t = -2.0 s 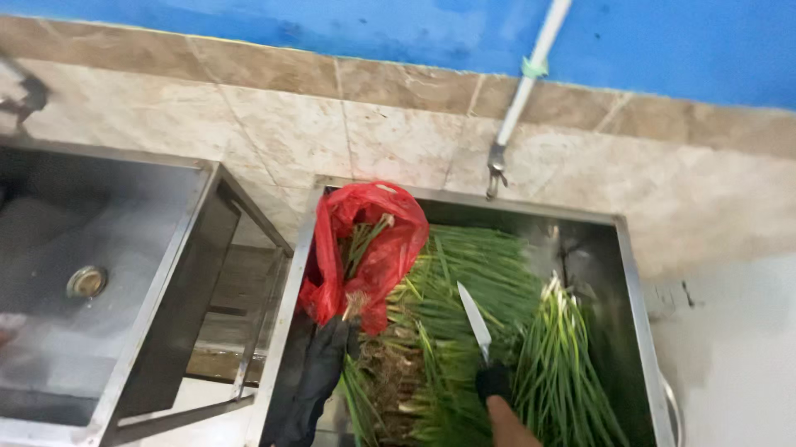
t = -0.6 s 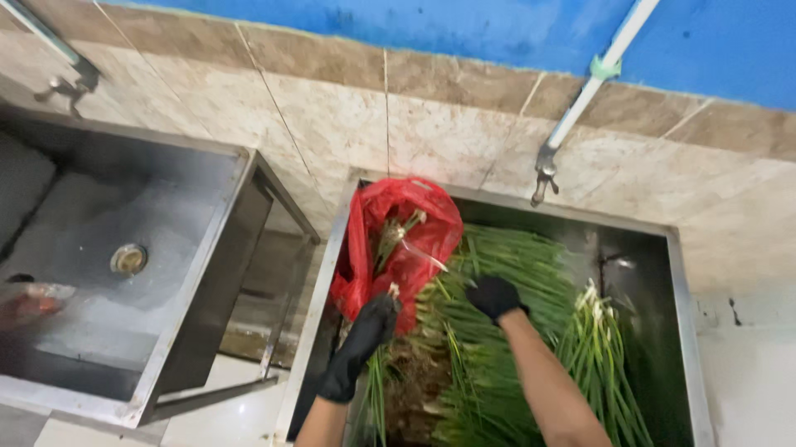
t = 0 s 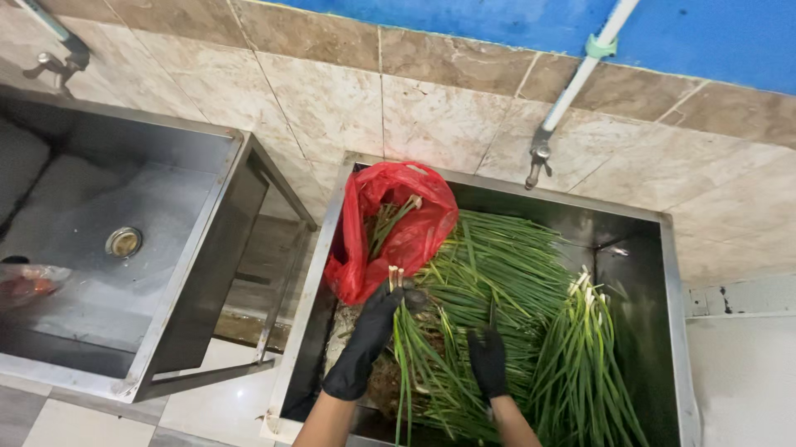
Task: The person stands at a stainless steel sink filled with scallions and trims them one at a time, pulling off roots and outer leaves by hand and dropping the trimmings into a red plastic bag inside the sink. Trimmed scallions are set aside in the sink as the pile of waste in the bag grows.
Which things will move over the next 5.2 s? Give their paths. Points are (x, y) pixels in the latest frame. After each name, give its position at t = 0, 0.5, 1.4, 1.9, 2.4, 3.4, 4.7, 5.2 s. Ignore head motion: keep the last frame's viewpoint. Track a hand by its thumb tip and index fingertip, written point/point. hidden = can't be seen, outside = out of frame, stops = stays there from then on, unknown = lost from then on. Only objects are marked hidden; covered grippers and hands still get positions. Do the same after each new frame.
steel kitchen knife: (493, 325) outside stops
small bunch of scallions: (403, 329) (403, 323) (352, 331) (346, 311) (366, 311) (366, 309) (394, 298) (389, 316)
left hand: (400, 286)/(411, 284) (391, 284)/(401, 267) (356, 309)/(364, 306) (347, 306)/(349, 298) (367, 315)/(365, 307) (366, 308)/(368, 305) (383, 283)/(386, 294) (392, 300)/(399, 295)
right hand: (459, 331)/(470, 331) (426, 301)/(419, 296) (480, 201)/(469, 202) (378, 240)/(373, 235) (390, 276)/(384, 280) (412, 232)/(402, 243) (412, 322)/(415, 305) (402, 318)/(402, 308)

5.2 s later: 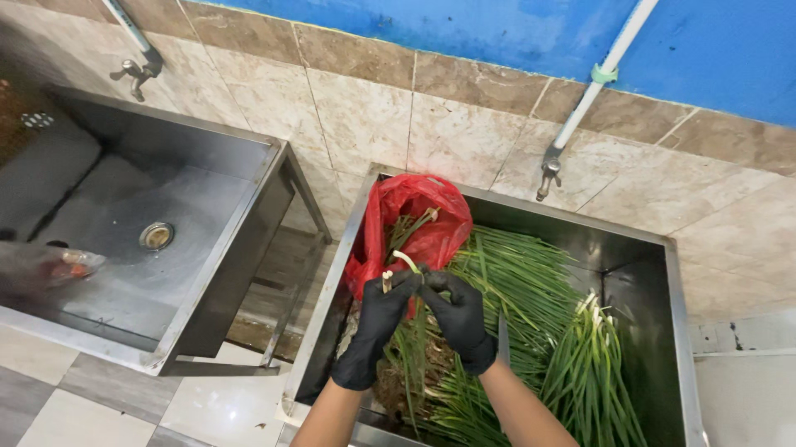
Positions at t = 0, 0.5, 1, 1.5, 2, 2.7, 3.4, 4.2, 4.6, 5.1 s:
small bunch of scallions: (410, 292) (385, 296) (383, 285) (395, 298) (368, 288) (361, 291) (398, 294) (439, 294) (446, 303) (410, 305)
left hand: (413, 280)/(419, 278) (391, 285)/(396, 285) (360, 261)/(363, 263) (364, 263)/(364, 261) (324, 259)/(328, 264) (322, 266)/(324, 269) (383, 280)/(388, 281) (428, 267)/(450, 263) (441, 298)/(448, 291) (411, 295)/(421, 299)
right hand: (424, 290)/(424, 282) (455, 208)/(449, 212) (426, 284)/(398, 301) (444, 338)/(437, 334) (452, 242)/(438, 236) (447, 345)/(441, 350) (406, 302)/(398, 281) (446, 312)/(444, 298) (457, 293)/(461, 287) (492, 220)/(490, 225)

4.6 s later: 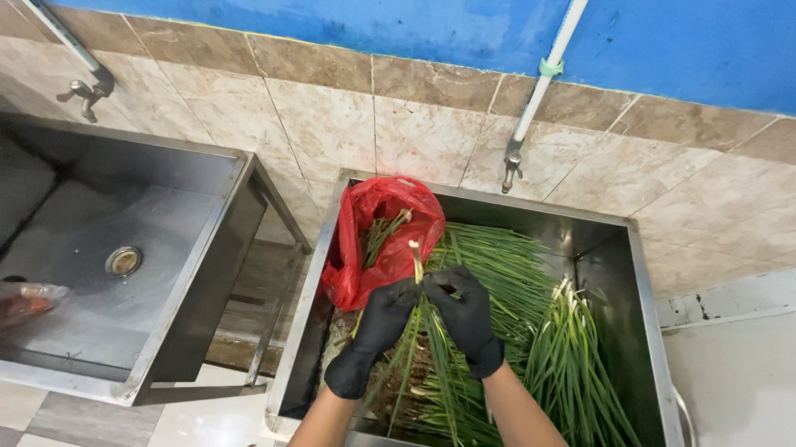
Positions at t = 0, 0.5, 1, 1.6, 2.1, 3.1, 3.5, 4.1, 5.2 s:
small bunch of scallions: (420, 298) (386, 304) (372, 290) (393, 290) (389, 290) (356, 297) (358, 291) (352, 301) (389, 277)
left hand: (416, 294)/(422, 286) (386, 294)/(396, 297) (369, 278)/(377, 275) (367, 276)/(377, 268) (394, 288)/(399, 283) (358, 290)/(364, 293) (363, 289)/(368, 291) (342, 290)/(356, 285) (376, 270)/(379, 270)
right hand: (429, 287)/(432, 281) (456, 213)/(455, 218) (381, 287)/(373, 274) (407, 274)/(399, 271) (410, 288)/(404, 270) (392, 215)/(393, 203) (374, 261)/(367, 265) (381, 212)/(377, 201) (460, 337)/(447, 333)

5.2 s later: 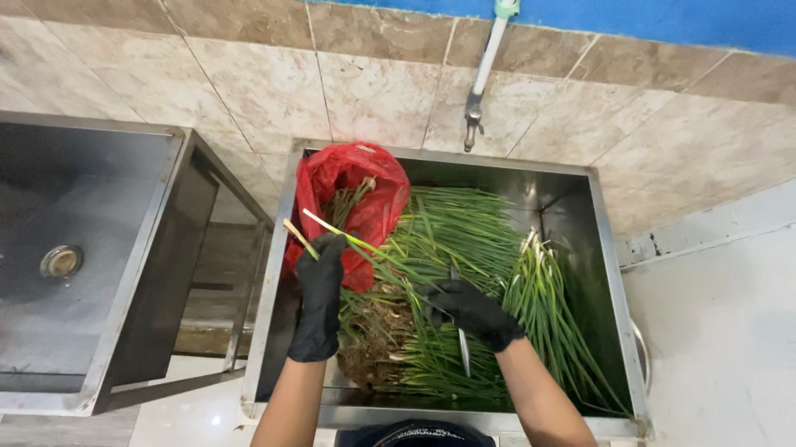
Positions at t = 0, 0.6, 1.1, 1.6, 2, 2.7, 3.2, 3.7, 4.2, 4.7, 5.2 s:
small bunch of scallions: (354, 246) (319, 257) (296, 270) (354, 290) (377, 275) (388, 249) (324, 274) (358, 269) (366, 287) (355, 273) (338, 282)
left hand: (340, 241)/(344, 240) (289, 249)/(291, 247) (270, 265)/(273, 262) (338, 246)/(362, 235) (363, 244)/(390, 228) (366, 267)/(372, 262) (327, 272)/(341, 269) (351, 272)/(357, 274) (360, 271)/(373, 277) (350, 267)/(357, 269) (322, 258)/(335, 263)
right hand: (431, 298)/(419, 295) (385, 308)/(385, 313) (382, 202)/(373, 200) (500, 286)/(504, 281) (401, 302)/(403, 282) (426, 235)/(419, 245) (367, 181)/(361, 180) (359, 255)/(356, 260) (378, 239)/(374, 238) (359, 247)/(360, 253) (357, 229)/(356, 214)

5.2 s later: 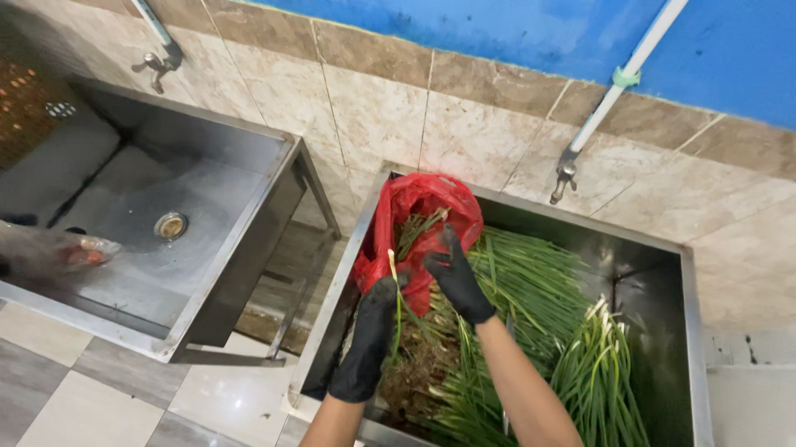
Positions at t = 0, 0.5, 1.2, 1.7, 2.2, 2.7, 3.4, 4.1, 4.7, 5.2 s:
steel kitchen knife: (509, 335) (509, 335) (509, 335) (509, 335) (511, 363) (449, 307) (455, 263) (501, 341) (501, 363) (501, 363)
small bunch of scallions: (399, 304) (448, 331) (598, 365) hidden hidden hidden hidden hidden hidden hidden
small bunch of scallions: hidden hidden (404, 352) (430, 325) (407, 314) (371, 312) (366, 294) (432, 291) (439, 293) (439, 284)
left hand: (391, 279)/(401, 286) (445, 296)/(452, 287) (385, 343)/(393, 336) (432, 323)/(431, 309) (422, 319)/(424, 307) (413, 306)/(417, 297) (394, 262)/(402, 265) (427, 261)/(443, 262) (420, 255)/(438, 255) (442, 266)/(443, 275)
right hand: (428, 259)/(430, 244) (458, 348)/(451, 333) (519, 353)/(525, 345) (456, 314)/(460, 301) (492, 384)/(501, 381) (464, 337)/(469, 330) (473, 288)/(481, 298) (499, 312)/(495, 302) (467, 282)/(462, 284) (456, 276)/(455, 280)

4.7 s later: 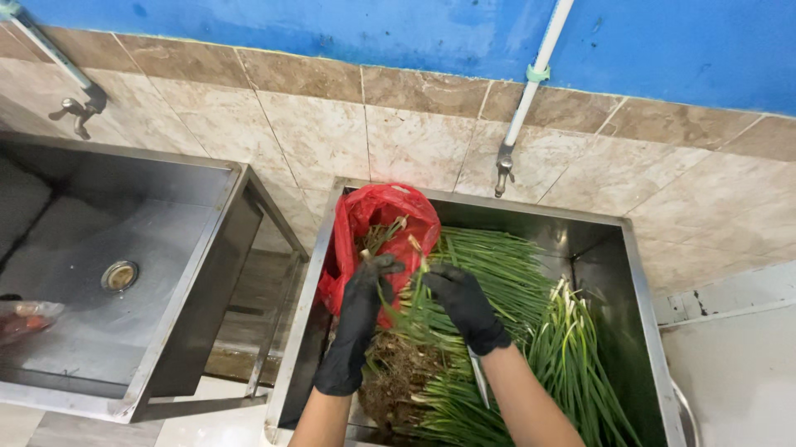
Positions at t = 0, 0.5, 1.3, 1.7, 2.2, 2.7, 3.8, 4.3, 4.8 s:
small bunch of scallions: (400, 298) (400, 290) (349, 290) (361, 291) (364, 299) (365, 303) (360, 308) (350, 286) (352, 281)
left hand: (376, 265)/(395, 261) (400, 272)/(402, 280) (354, 282)/(354, 282) (365, 289)/(359, 274) (368, 286)/(370, 284) (366, 289)/(371, 280) (360, 289)/(365, 294) (335, 260)/(342, 257) (317, 249)/(322, 243)
right hand: (425, 284)/(422, 286) (413, 279)/(414, 283) (383, 211)/(388, 201) (368, 274)/(369, 276) (376, 271)/(376, 268) (368, 272)/(371, 277) (381, 247)/(380, 241) (362, 258)/(345, 268) (422, 296)/(392, 313)

